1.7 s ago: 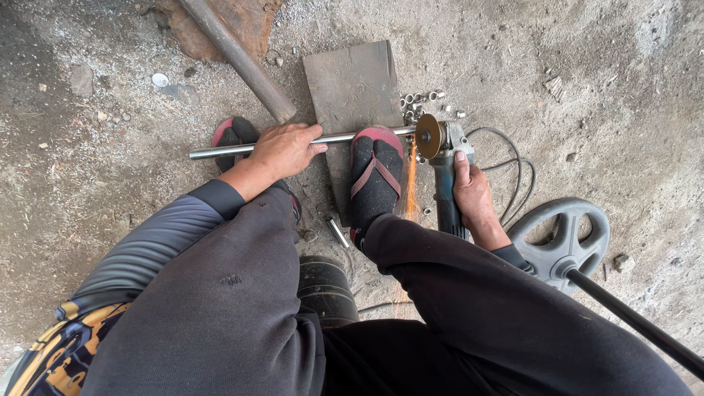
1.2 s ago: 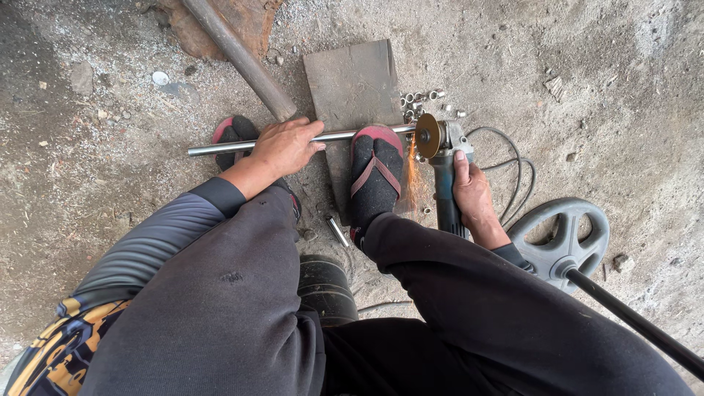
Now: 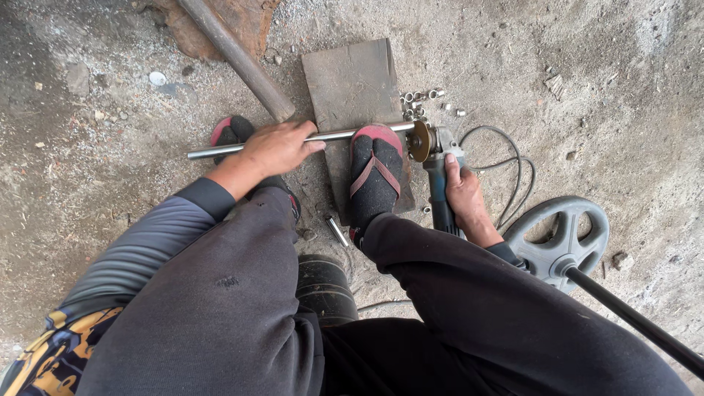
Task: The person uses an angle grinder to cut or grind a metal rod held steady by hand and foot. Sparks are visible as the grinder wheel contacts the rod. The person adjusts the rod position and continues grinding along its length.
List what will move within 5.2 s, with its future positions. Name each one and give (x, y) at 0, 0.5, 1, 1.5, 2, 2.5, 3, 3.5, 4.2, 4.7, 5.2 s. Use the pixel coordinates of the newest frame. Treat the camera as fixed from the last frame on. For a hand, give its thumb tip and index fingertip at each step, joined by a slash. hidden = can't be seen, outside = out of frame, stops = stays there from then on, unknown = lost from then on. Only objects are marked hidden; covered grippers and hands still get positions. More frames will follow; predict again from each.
right hand: (452, 155)/(446, 172) (468, 151)/(451, 169) (469, 149)/(452, 164) (463, 151)/(451, 169) stops

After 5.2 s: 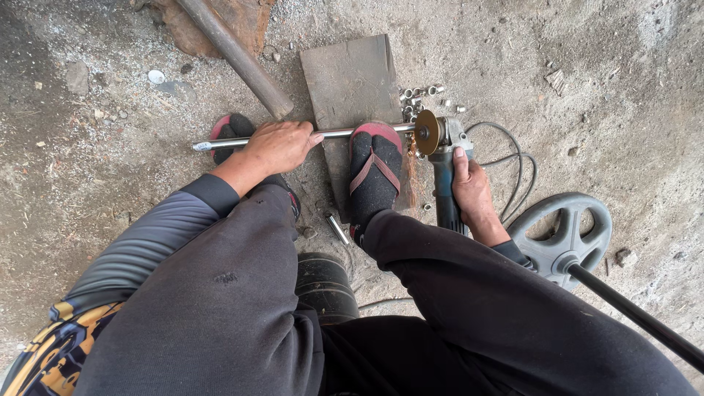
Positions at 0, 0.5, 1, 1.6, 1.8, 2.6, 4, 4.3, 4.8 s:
left hand: (321, 137)/(302, 141) (321, 141)/(307, 137) (320, 142)/(310, 135) (315, 142)/(312, 132) (313, 141)/(313, 132) (324, 142)/(311, 133) (328, 138)/(319, 120) (328, 139)/(318, 123) (319, 135)/(299, 141)

